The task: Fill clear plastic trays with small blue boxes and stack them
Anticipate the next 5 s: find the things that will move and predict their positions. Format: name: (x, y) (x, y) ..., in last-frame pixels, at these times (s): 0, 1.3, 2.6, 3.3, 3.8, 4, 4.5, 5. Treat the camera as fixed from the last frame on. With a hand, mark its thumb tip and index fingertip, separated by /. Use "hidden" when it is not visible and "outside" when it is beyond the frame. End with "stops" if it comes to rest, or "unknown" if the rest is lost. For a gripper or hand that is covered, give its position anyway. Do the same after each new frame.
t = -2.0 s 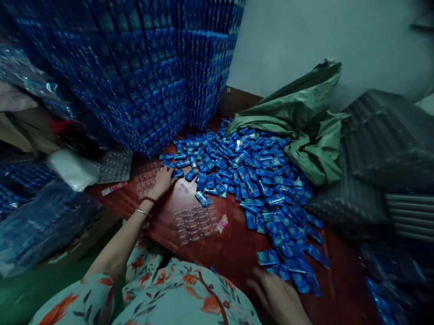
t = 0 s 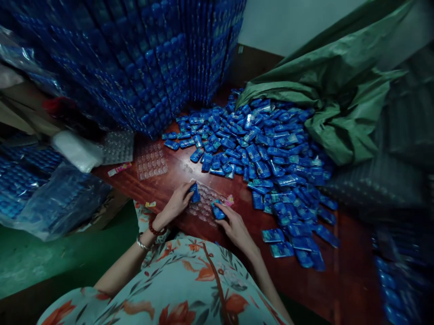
small blue box: (195, 192) (194, 187) hidden (201, 180) stops
small blue box: (217, 209) (214, 188) hidden (212, 183) stops
small blue box: hidden hidden hidden (205, 158) (189, 188) (198, 188) (201, 185) (201, 185)
small blue box: hidden hidden hidden (216, 159) (213, 193) (209, 192) (210, 190) (211, 188)
left hand: (193, 191)/(197, 182) (193, 187)/(192, 181) (198, 191)/(204, 191) (207, 160)/(210, 158) (187, 190)/(190, 186) (194, 190)/(201, 186) (192, 183)/(198, 178) (188, 166)/(188, 159)
right hand: (219, 219)/(213, 204) (215, 192)/(210, 180) (212, 193)/(204, 184) (218, 163)/(221, 159) (219, 199)/(213, 191) (218, 197)/(211, 192) (214, 191)/(210, 183) (227, 179)/(224, 175)

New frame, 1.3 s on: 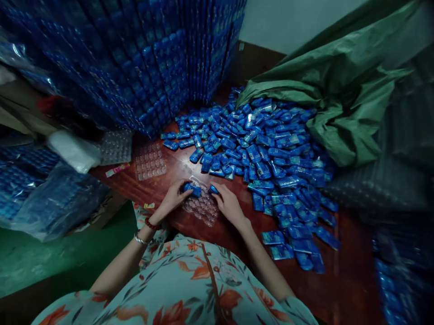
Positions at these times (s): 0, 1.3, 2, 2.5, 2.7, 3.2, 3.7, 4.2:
small blue box: (193, 190) hidden (201, 182) stops
small blue box: hidden hidden (204, 159) (188, 191) (197, 191) (200, 187) stops
small blue box: hidden hidden (216, 159) (212, 195) (209, 194) (210, 191) stops
small blue box: hidden hidden hidden hidden hidden (194, 157) (189, 161) (192, 197)
small blue box: hidden hidden hidden hidden hidden (217, 174) (222, 178) (211, 199)
left hand: (192, 189)/(192, 182) (197, 193)/(203, 192) (207, 161)/(209, 158) (186, 192)/(189, 188) (193, 192)/(201, 188) (191, 185)/(197, 179) (188, 166)/(187, 159) (184, 201)/(189, 191)
right hand: (215, 194)/(209, 182) (211, 194)/(203, 185) (218, 164)/(221, 159) (219, 201)/(212, 193) (218, 199)/(210, 194) (213, 193)/(209, 185) (227, 180)/(223, 176) (219, 202)/(212, 198)

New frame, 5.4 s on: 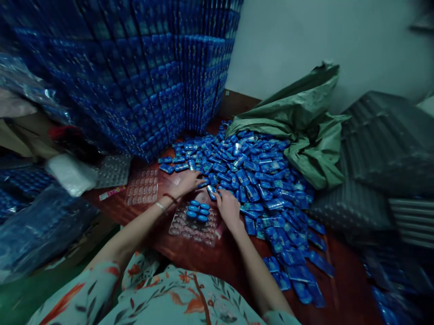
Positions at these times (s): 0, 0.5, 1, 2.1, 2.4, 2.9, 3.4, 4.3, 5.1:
small blue box: (201, 183) (168, 195) (191, 221) (190, 211) stops
small blue box: (212, 192) (225, 222) (200, 223) (201, 212) stops
small blue box: hidden hidden hidden (205, 181) (171, 205) (188, 227) (189, 219) stops
small blue box: hidden hidden hidden (233, 208) (207, 233) (198, 229) (198, 222) (199, 218) (199, 218)
small blue box: hidden hidden hidden hidden hidden hidden hidden (203, 164) (185, 229)
small blue box: hidden hidden hidden hidden hidden hidden hidden (223, 188) (220, 232)
left hand: (203, 181)/(202, 181) (170, 195)/(170, 192) (183, 225)/(192, 222) (207, 183)/(209, 179) (169, 204)/(169, 192) (183, 234)/(194, 228) (184, 226)/(196, 219) (202, 167)/(206, 160) (179, 229)/(187, 225)
right hand: (215, 196)/(216, 195) (229, 225)/(226, 216) (208, 228)/(200, 226) (229, 210)/(230, 203) (213, 238)/(207, 231) (207, 233)/(200, 226) (205, 225)/(200, 224) (220, 192)/(218, 185) (223, 232)/(223, 227)

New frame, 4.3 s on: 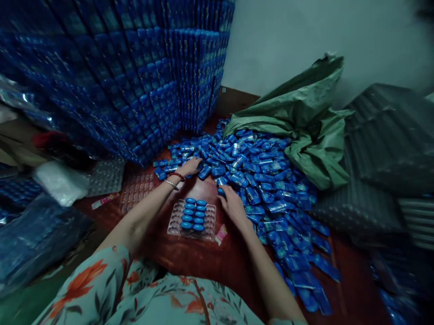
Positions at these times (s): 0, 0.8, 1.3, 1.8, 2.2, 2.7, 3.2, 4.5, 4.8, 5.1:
small blue box: (200, 166) (182, 240) (183, 233) stops
small blue box: (222, 191) (220, 241) (195, 234) (196, 232) stops
small blue box: hidden hidden hidden hidden (187, 173) (187, 173) (189, 180) (183, 203) (185, 202) (183, 197)
small blue box: hidden hidden hidden hidden hidden (220, 199) (209, 192) (223, 213) (219, 208) (215, 205)
left hand: (200, 169)/(203, 161) (176, 238)/(185, 234) (177, 234)/(186, 230) (179, 233)/(187, 232) (181, 233)/(189, 231) (184, 184)/(185, 181) (190, 187)/(195, 181) (177, 211)/(181, 202) (179, 207)/(184, 200) (171, 199)/(180, 197)
right hand: (219, 196)/(217, 188) (223, 241)/(223, 234) (210, 244)/(194, 233) (204, 237)/(189, 230) (208, 237)/(191, 235) (227, 204)/(216, 194) (213, 190)/(209, 188) (227, 213)/(226, 210) (221, 210)/(218, 207) (218, 204)/(213, 202)

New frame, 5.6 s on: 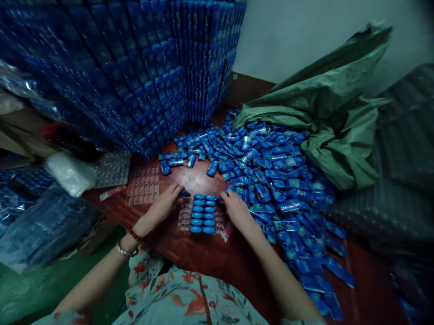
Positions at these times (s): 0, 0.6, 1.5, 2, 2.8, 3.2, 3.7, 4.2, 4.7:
small blue box: hidden hidden (174, 180) (185, 205) stops
small blue box: hidden hidden (225, 172) (223, 211) (220, 208) stops
small blue box: hidden hidden hidden hidden (183, 162) (187, 164) (171, 189) (181, 213) (183, 211)
small blue box: hidden hidden hidden hidden hidden (226, 193) (224, 218) (218, 213) (218, 212)
left hand: (181, 197)/(186, 192) (189, 198)/(194, 199) (173, 186)/(180, 183) (179, 206)/(186, 201) (180, 182)/(185, 174) (187, 167)/(188, 163) (169, 192)/(170, 188) (171, 217)/(180, 208) (183, 218)/(190, 217)
right hand: (225, 200)/(220, 198) (222, 200)/(216, 201) (224, 178)/(222, 167) (225, 214)/(220, 206) (237, 205)/(227, 195) (233, 195)/(224, 189) (230, 223)/(226, 219) (221, 219)/(215, 219) (221, 215)/(218, 205)

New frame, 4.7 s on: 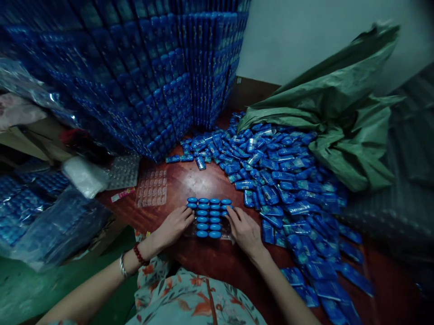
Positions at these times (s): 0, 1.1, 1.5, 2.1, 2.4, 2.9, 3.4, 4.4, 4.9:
small blue box: hidden (181, 173) (180, 216) (191, 220) (191, 216) stops
small blue box: hidden (236, 179) (231, 224) (226, 223) stops
small blue box: hidden (192, 162) (192, 162) (192, 162) (192, 162) (193, 162) (172, 221) (188, 220) (188, 220)
small blue box: hidden hidden hidden (245, 185) (245, 185) (244, 190) (232, 231) (225, 226) (225, 226)
small blue box: hidden hidden hidden (248, 199) (248, 199) (248, 199) (248, 199) (248, 199) (249, 224)
left hand: (191, 219)/(197, 218) (184, 176)/(182, 175) (176, 220)/(177, 216) (185, 224)/(196, 217) (185, 215)/(192, 209) (195, 166)/(194, 159) (168, 221)/(166, 216) (202, 189)/(201, 193) (236, 179)/(241, 174)
right hand: (228, 216)/(225, 206) (237, 185)/(236, 173) (235, 229)/(232, 224) (229, 226)/(222, 222) (247, 209)/(237, 200) (248, 193)/(245, 189) (238, 235)/(231, 228) (246, 204)/(247, 202) (246, 231)/(246, 228)

